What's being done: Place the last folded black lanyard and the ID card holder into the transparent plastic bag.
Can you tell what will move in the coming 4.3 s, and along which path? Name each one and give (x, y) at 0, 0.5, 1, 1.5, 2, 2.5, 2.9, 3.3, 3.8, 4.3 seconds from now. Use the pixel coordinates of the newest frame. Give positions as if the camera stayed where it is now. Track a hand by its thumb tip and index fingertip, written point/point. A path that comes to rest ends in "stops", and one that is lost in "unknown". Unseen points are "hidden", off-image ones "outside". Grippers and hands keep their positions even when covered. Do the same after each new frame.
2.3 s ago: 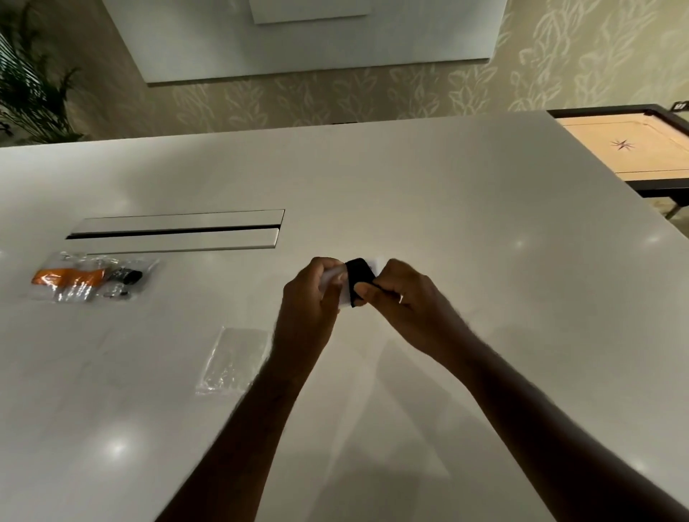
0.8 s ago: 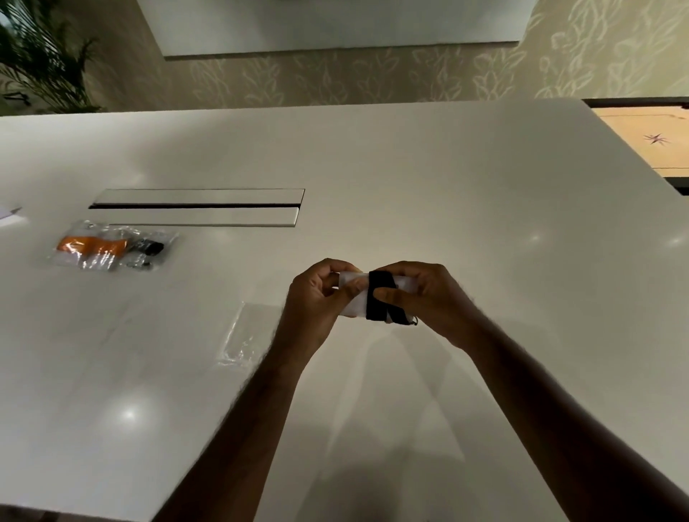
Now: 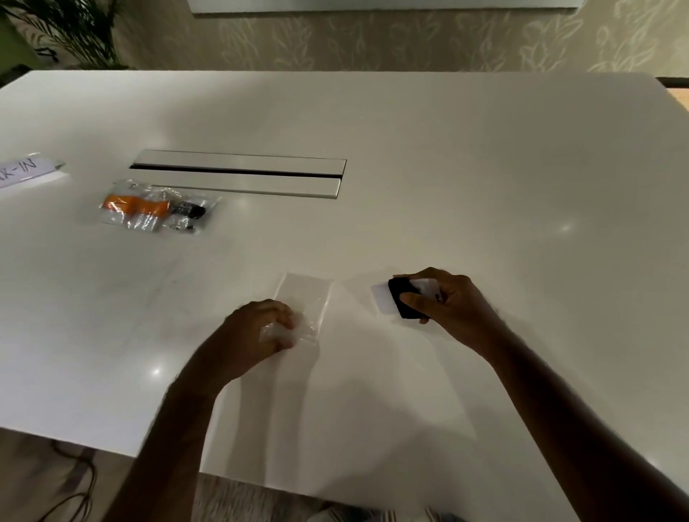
ID card holder wrapped in black lanyard: (406, 297) (384, 306) (388, 292) (399, 274) (395, 280) (385, 292) (387, 300) (385, 303) (369, 309) (366, 307)
small transparent plastic bag: (298, 309) (279, 293) (279, 293) (279, 293) (279, 293) (289, 299) (290, 300) (289, 287) (321, 278) (330, 269)
left hand: (297, 344)/(295, 325) (365, 299)/(368, 283) (367, 285)/(367, 273) (375, 277)/(373, 266) (337, 301)/(334, 290) (293, 332)/(297, 310) (273, 325)/(294, 308) (293, 308)/(291, 316) (326, 292)/(322, 296) (335, 275)/(326, 283)
right hand: (407, 295)/(402, 284) (377, 304)/(381, 298) (393, 291)/(400, 269) (385, 278)/(379, 272) (381, 284)/(375, 280) (372, 296)/(367, 291) (373, 304)/(369, 298) (376, 304)/(368, 303) (363, 317)/(367, 322) (361, 315)/(364, 303)

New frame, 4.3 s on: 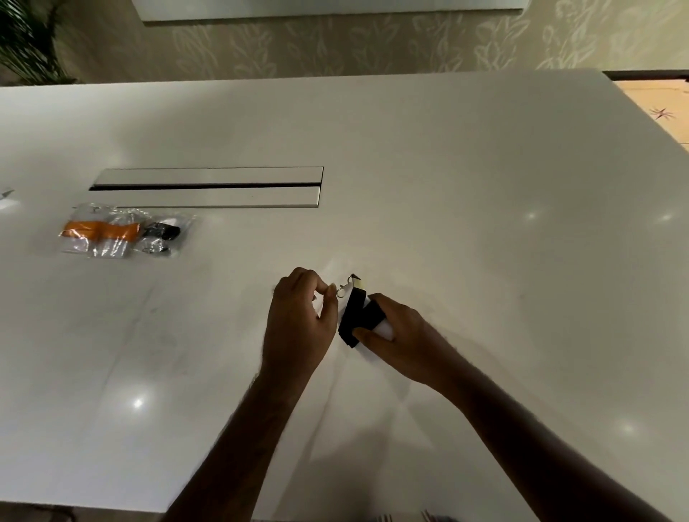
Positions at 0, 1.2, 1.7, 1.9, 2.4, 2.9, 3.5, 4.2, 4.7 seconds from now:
ID card holder wrapped in black lanyard: (364, 317) (375, 298) (372, 300) (376, 301) (373, 294) (380, 282) (377, 279) (376, 287) (381, 296)
small transparent plastic bag: (332, 287) (346, 269) (337, 257) (340, 264) (336, 252) (342, 244) (345, 248) (367, 283) (381, 299)
left hand: (330, 288)/(321, 297) (337, 296)/(342, 279) (341, 298)/(344, 283) (347, 301)/(350, 284) (347, 300)/(345, 283) (346, 298)/(348, 286) (357, 294)/(357, 282) (363, 284)/(365, 253) (366, 282)/(369, 281)
right hand: (360, 326)/(361, 313) (369, 302)/(374, 302) (365, 303)/(368, 299) (365, 303)/(368, 300) (365, 296)/(375, 292) (372, 283)/(373, 280) (365, 282)/(382, 292) (376, 295)/(388, 297) (389, 294)/(393, 284)

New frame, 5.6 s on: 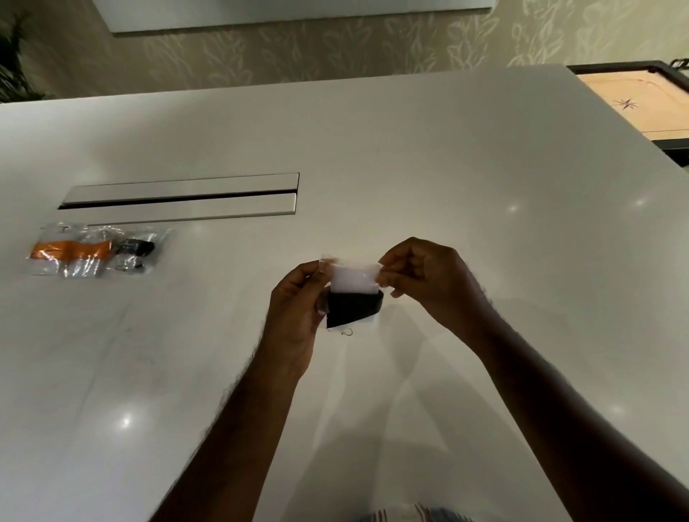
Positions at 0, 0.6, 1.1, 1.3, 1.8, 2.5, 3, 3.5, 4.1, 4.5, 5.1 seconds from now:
ID card holder wrapped in black lanyard: (354, 300) (368, 303) (379, 297) (384, 296) (400, 293) (403, 301) (403, 294) (353, 298) (206, 279) (170, 256) (172, 249)
small transparent plastic bag: (353, 296) (368, 296) (379, 291) (384, 291) (399, 290) (403, 296) (402, 290) (352, 295) (206, 276) (171, 253) (173, 247)
left hand: (326, 271)/(336, 265) (336, 270)/(342, 268) (340, 266)/(348, 262) (343, 263)/(351, 260) (357, 264)/(365, 260) (365, 266)/(371, 268) (363, 261)/(368, 261) (329, 292)/(324, 284) (182, 268)/(180, 260) (147, 255)/(145, 240) (155, 246)/(146, 230)
right hand: (383, 278)/(385, 267) (398, 278)/(397, 279) (410, 276)/(396, 262) (415, 270)/(400, 262) (428, 263)/(420, 256) (433, 269)/(432, 276) (418, 296)/(411, 289) (366, 306)/(362, 297) (227, 281)/(223, 281) (186, 261)/(188, 262) (184, 256)/(198, 244)

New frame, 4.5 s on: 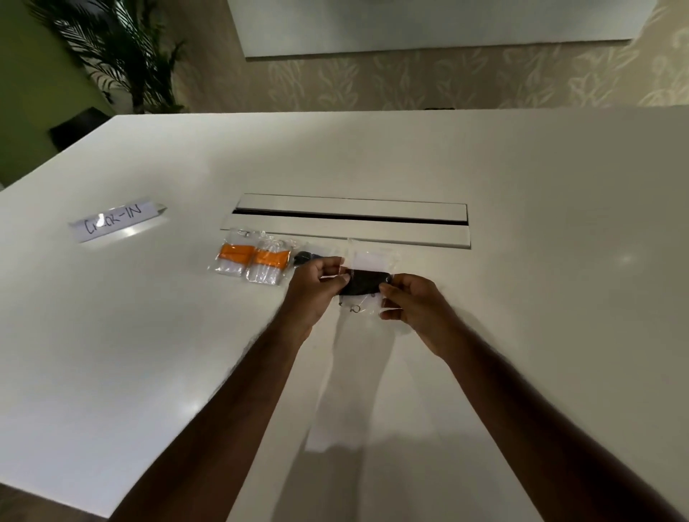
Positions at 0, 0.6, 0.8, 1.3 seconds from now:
ID card holder wrapped in black lanyard: (365, 280) (352, 270) stops
small transparent plastic bag: (366, 277) (353, 268) stops
left hand: (346, 275)/(340, 259) (337, 265)/(330, 247) (335, 264)/(332, 244) (328, 271)/(328, 258)
right hand: (382, 288)/(379, 287) (365, 279)/(375, 268) stops

